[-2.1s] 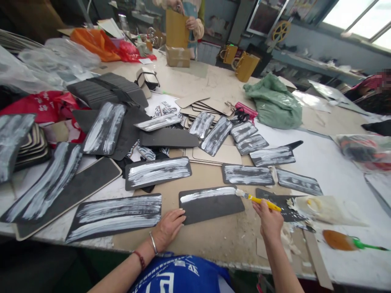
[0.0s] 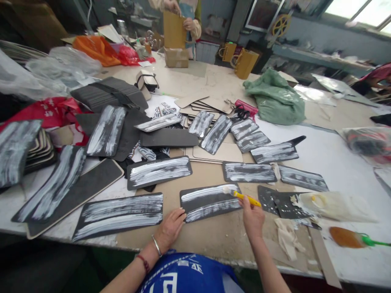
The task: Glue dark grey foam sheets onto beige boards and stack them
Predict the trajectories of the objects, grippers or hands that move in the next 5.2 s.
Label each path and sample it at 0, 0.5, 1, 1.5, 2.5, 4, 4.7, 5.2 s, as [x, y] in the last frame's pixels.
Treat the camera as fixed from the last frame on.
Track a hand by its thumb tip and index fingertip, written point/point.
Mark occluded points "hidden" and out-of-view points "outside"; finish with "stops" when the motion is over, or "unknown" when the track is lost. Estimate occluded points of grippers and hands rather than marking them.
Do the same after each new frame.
yellow-handled glue brush: [242, 197] [224, 209] [233, 204] [236, 209] stops
dark grey foam sheet: [211, 202] [211, 202] [211, 202] [214, 201] [215, 204] [214, 205] [218, 206] hidden
left hand: [181, 222]/[188, 216] [174, 218]/[184, 210] [176, 218]/[186, 212] [176, 201]/[183, 193] [179, 205]/[182, 200] [180, 205]/[182, 201] [187, 206]/[184, 208] unknown
right hand: [244, 197]/[243, 197] [228, 208]/[227, 206] [234, 204]/[233, 203] [241, 207]/[238, 208] [241, 209]/[238, 210] [241, 209]/[238, 211] [242, 210]/[239, 212] [248, 210]/[241, 212]

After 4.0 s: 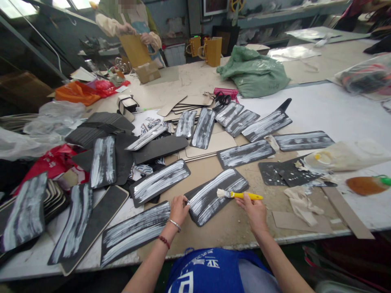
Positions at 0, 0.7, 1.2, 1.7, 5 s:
dark grey foam sheet: [218, 196] [219, 197] hidden hidden [310, 123]
right hand: [242, 192]/[242, 195] [243, 192]/[243, 195] [249, 191]/[245, 195] [237, 196]/[233, 190] unknown

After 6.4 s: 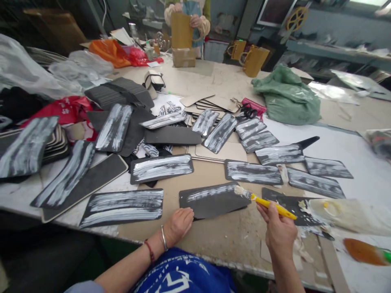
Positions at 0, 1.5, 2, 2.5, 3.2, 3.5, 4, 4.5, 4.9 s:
yellow-handled glue brush: [265, 203] [361, 219] [314, 214] [262, 210] [214, 198] [255, 197] [220, 219] [257, 215] [215, 207]
right hand: [272, 203]/[269, 202] [361, 218]/[354, 215] unknown

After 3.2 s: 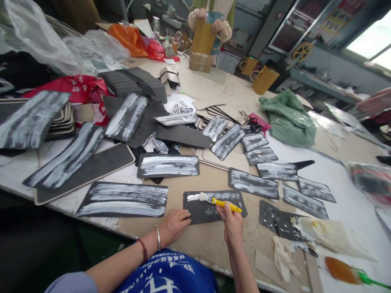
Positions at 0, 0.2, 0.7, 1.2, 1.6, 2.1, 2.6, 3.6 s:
yellow-handled glue brush: [221, 203] [258, 209] [226, 225] [258, 225] [222, 212] [262, 218] [254, 220] [239, 218]
left hand: [185, 223]/[191, 222] [184, 223]/[192, 222] [183, 215]/[191, 211] [178, 220]/[191, 215] [182, 225]/[192, 221] [182, 225]/[192, 221] [182, 226]/[193, 221] [185, 195]/[192, 196]
right hand: [228, 203]/[227, 202] [260, 207]/[258, 209] [232, 226]/[229, 224] [263, 226]/[261, 227] [226, 212]/[224, 210] [268, 218]/[265, 217] [253, 224]/[250, 217] [245, 218]/[241, 217]

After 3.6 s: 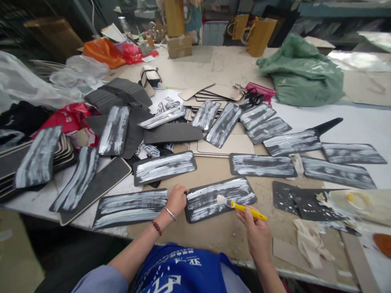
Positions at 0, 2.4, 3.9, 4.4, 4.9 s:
yellow-handled glue brush: [241, 208] [234, 206] outside [382, 211] hidden
dark grey foam sheet: [220, 199] [172, 133] stops
left hand: [182, 194]/[190, 193] [169, 189]/[173, 186] unknown
right hand: [246, 209]/[245, 207] [239, 206]/[239, 204] outside [377, 214]/[369, 211] unknown

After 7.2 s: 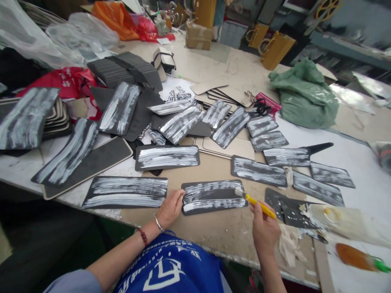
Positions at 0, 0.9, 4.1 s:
yellow-handled glue brush: [255, 203] [228, 211] hidden
dark grey foam sheet: [214, 196] [217, 196] outside
left hand: [181, 197]/[185, 193] [181, 191]/[187, 187] outside
right hand: [256, 203]/[255, 202] [225, 215]/[226, 206] unknown

